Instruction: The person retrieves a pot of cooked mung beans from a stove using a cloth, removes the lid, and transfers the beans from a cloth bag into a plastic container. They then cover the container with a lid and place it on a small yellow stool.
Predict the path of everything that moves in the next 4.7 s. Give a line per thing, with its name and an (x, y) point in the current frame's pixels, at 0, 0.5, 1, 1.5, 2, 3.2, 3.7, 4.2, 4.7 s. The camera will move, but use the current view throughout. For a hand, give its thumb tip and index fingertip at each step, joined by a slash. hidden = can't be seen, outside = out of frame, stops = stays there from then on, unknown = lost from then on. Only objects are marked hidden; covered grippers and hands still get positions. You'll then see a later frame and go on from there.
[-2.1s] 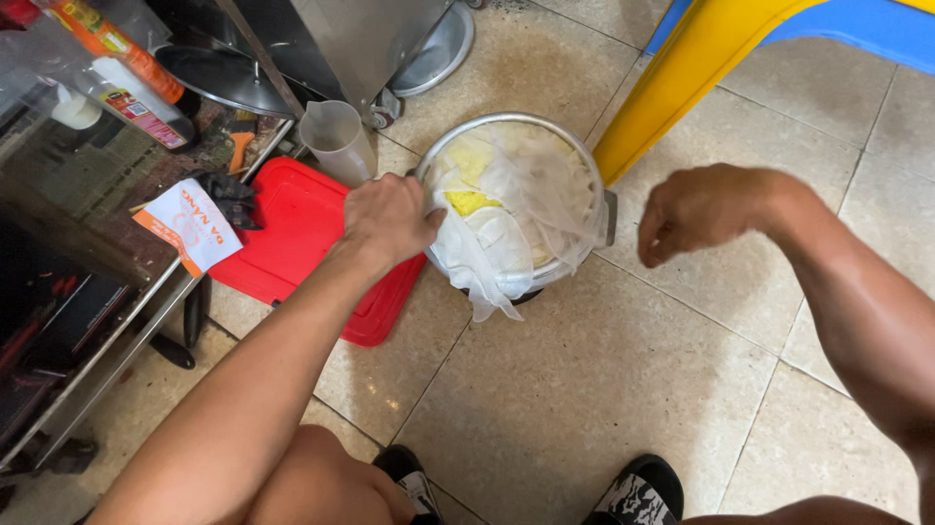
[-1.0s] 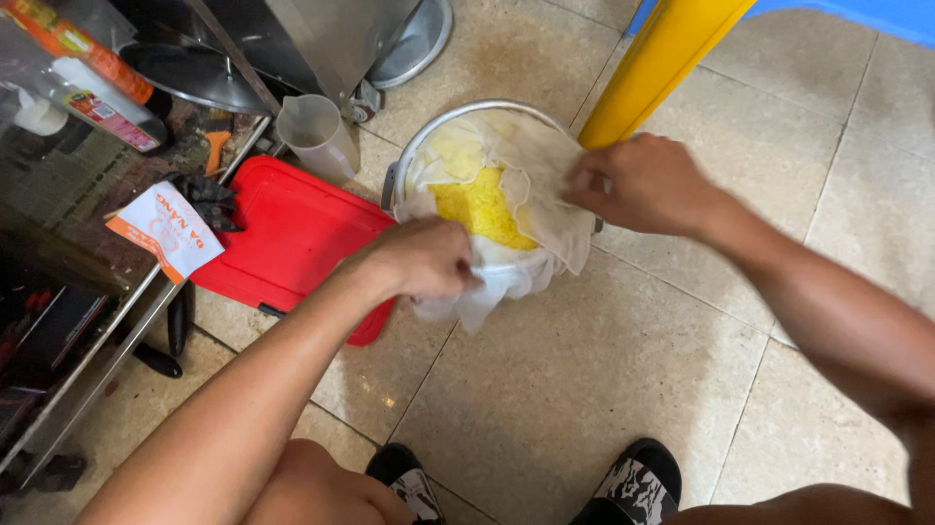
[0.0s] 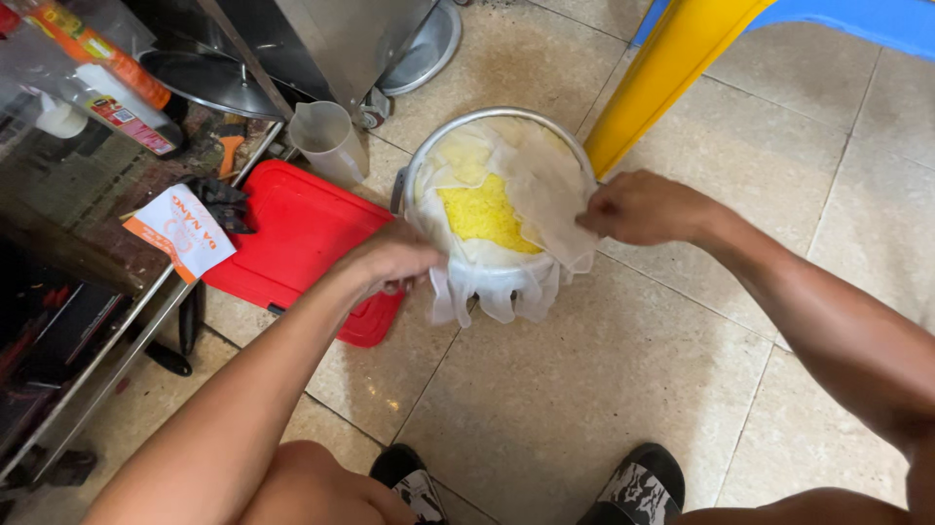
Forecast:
white cloth bag of yellow mung beans: (497, 214) (490, 208) (485, 197) (498, 200) (526, 200) (509, 197) (487, 209) (478, 218) (417, 247)
left hand: (442, 262)/(428, 275) (486, 260)/(449, 278) (487, 242)/(470, 256) (491, 244)/(478, 246) (506, 162)/(499, 140) (497, 139)/(495, 127) (471, 135)/(454, 121) (240, 208)/(254, 201) (210, 220)/(239, 198)
right hand: (571, 212)/(594, 228) (539, 206)/(592, 198) (515, 273)/(565, 286) (578, 254)/(595, 257) (530, 172)/(529, 154) (515, 144)/(506, 95) (466, 141)/(462, 125) (477, 93)/(488, 138) (443, 167)/(447, 197)

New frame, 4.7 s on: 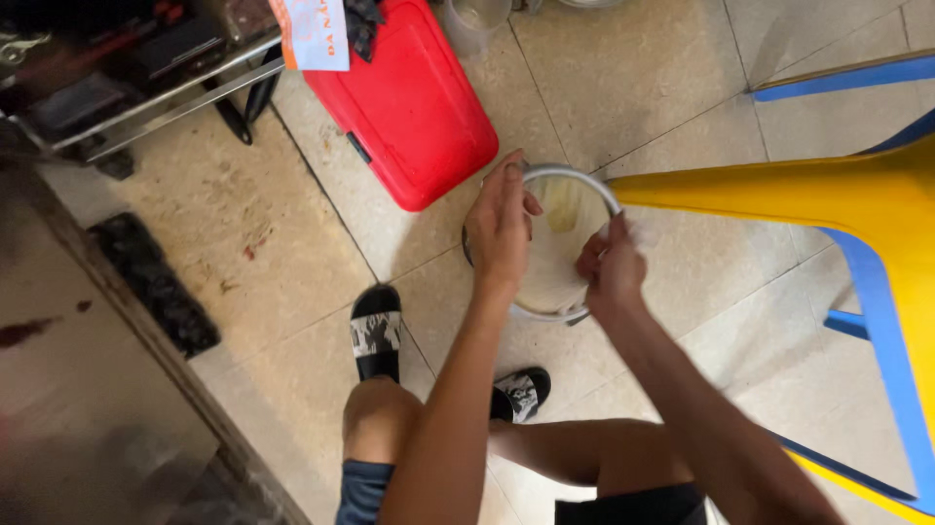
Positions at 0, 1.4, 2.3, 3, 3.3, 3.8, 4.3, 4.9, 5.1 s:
white cloth bag of yellow mung beans: (558, 245) (525, 252) (530, 227) (698, 193) hidden hidden hidden hidden hidden
left hand: (514, 177)/(518, 158) (447, 54)/(492, 62) (438, 4)/(473, 21) outside outside unknown
right hand: (617, 215)/(606, 236) (506, 238)/(505, 275) (610, 238)/(603, 298) outside/(870, 286) unknown

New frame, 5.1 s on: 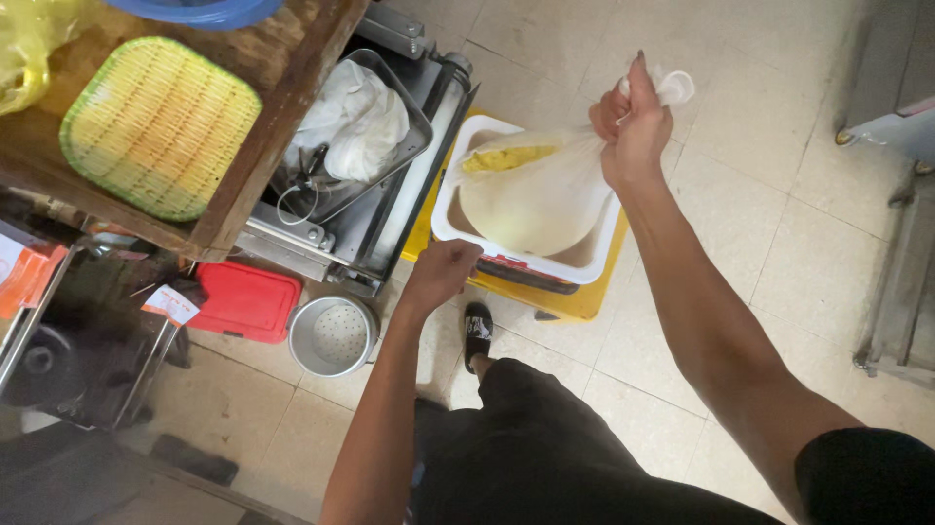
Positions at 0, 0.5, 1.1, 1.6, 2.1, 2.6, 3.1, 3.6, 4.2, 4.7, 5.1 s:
white cloth bag of yellow mung beans: (535, 194) (528, 208) (534, 216) (526, 209) (550, 202) (537, 203) (539, 192) (537, 190) (499, 213) stops
blue plastic colander: (193, 10) (193, 10) (193, 10) (193, 10) (193, 10) (193, 10) (193, 10) (193, 10) (193, 10) outside outside
left hand: (478, 250)/(481, 259) (510, 277)/(511, 283) (511, 313)/(513, 306) (507, 252)/(502, 255) (538, 163)/(534, 162) (509, 92)/(502, 95) (486, 219)/(478, 229) (463, 230)/(452, 223) (439, 252)/(432, 251) (121, 0)/(166, 27) outside/(139, 6)
right hand: (642, 64)/(634, 108) (578, 194)/(567, 218) (646, 206)/(645, 202) (577, 230)/(561, 207) (583, 127)/(583, 126) (598, 94)/(600, 77) (577, 264)/(577, 265) (596, 214)/(597, 205) (647, 199)/(649, 200) (434, 144)/(427, 140) (445, 156)/(439, 154)

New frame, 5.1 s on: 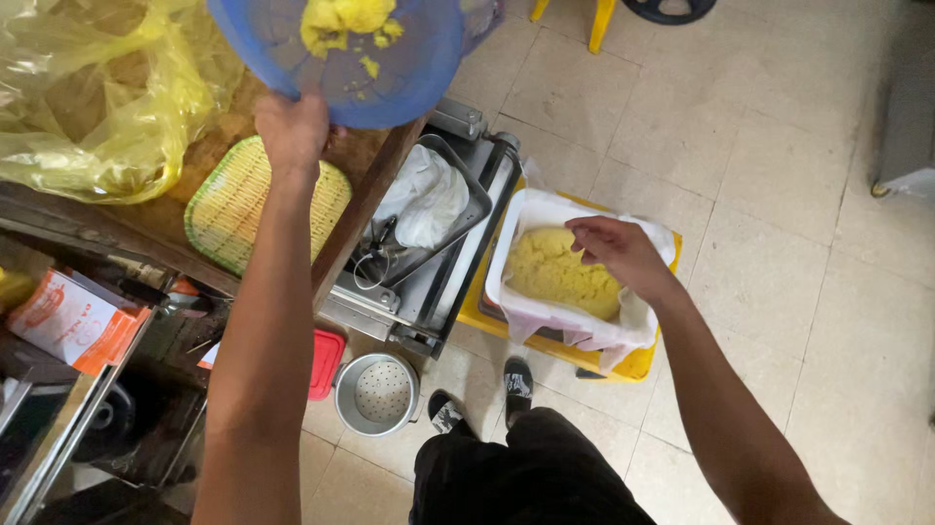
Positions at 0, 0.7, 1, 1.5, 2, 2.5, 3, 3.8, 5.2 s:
blue plastic colander: (343, 44) (610, 212) (612, 213) (624, 215) (649, 206) (675, 200) (665, 217) (390, 27) hidden
small clump of yellow mung beans: (348, 20) (602, 229) (610, 239) (629, 250) (601, 242) (601, 242) (601, 242) (601, 242) hidden
left hand: (310, 83)/(328, 102) (572, 216)/(556, 215) (569, 219)/(555, 212) (566, 232)/(560, 218) (578, 222)/(580, 209) (582, 210)/(590, 189) (574, 228)/(580, 156) (349, 329)/(336, 305) (204, 501)/(216, 481)
right hand: (580, 234)/(568, 230) (696, 237)/(717, 210) (709, 241)/(714, 206) (725, 264)/(728, 217) (750, 266)/(759, 215) (772, 270)/(796, 220) (769, 274)/(801, 228) (426, 107)/(431, 86) (282, 424)/(286, 422)

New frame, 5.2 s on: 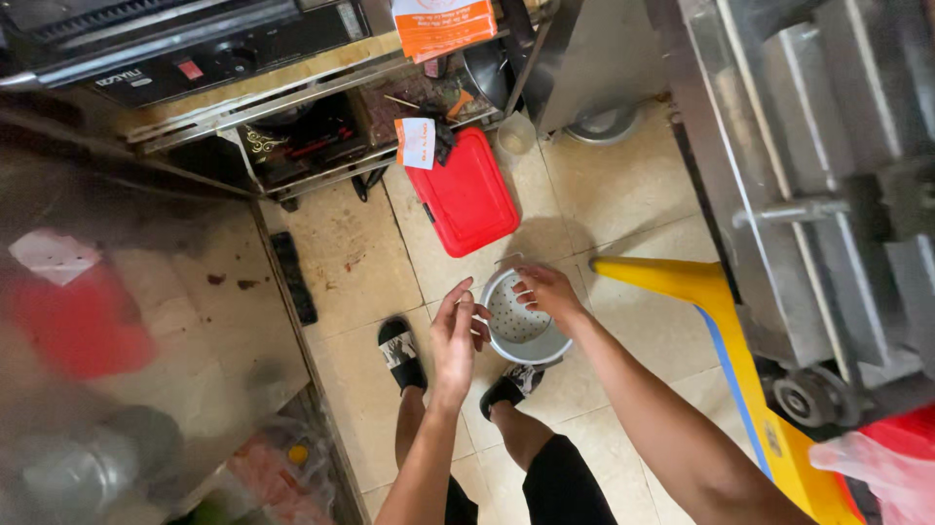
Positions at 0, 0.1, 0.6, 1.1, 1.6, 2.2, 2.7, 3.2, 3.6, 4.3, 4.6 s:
metal steamer pot: (529, 316) (529, 316) (529, 316) (529, 316) (529, 316) (534, 298) (544, 263) (611, 181) (642, 159) (594, 123) (594, 123)
white and orange paper bag: (416, 143) (416, 143) (416, 143) (451, 126) (621, 280) (574, 313) (588, 286) (613, 229) (640, 195) (590, 146) (484, 167)
left hand: (465, 295)/(469, 278) (462, 287)/(467, 271) (436, 259)/(434, 246) (447, 246)/(446, 234) (500, 286)/(501, 275) (510, 291)/(512, 282) (499, 284)/(500, 276) (502, 277)/(503, 269) (504, 273)/(506, 265) (480, 278)/(483, 270) (436, 225)/(428, 209)
right hand: (523, 273)/(516, 271) (511, 258)/(503, 257) (449, 161)/(454, 165) (445, 140)/(451, 137) (603, 295)/(606, 287) (567, 307)/(582, 313) (582, 282)/(586, 293) (620, 221)/(621, 221) (644, 191)/(640, 190) (587, 157)/(575, 163) (486, 180)/(481, 179)

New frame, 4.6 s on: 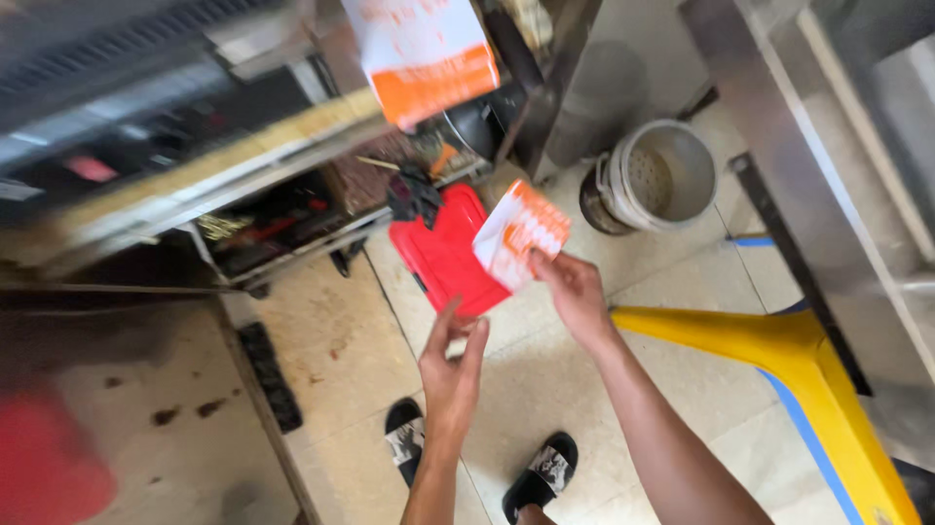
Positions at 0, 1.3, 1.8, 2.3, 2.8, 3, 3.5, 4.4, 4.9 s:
red plastic lid: (446, 255) (446, 255) (446, 255) (446, 255) (434, 235) (434, 237) (449, 275) hidden hidden
white and orange paper bag: (520, 235) (448, 60) (395, 10) stops
left hand: (483, 323)/(466, 299) (298, 152)/(265, 102) (382, 396)/(389, 384) (409, 342)/(414, 321) (425, 339)/(423, 323) (424, 339)/(428, 326) (393, 373)/(401, 361) unknown
right hand: (540, 256)/(528, 253) (485, 65)/(492, 60) (515, 39)/(533, 21) (480, 285)/(481, 288) (472, 278)/(475, 304) (468, 273)/(457, 279) (488, 315)/(486, 305) unknown

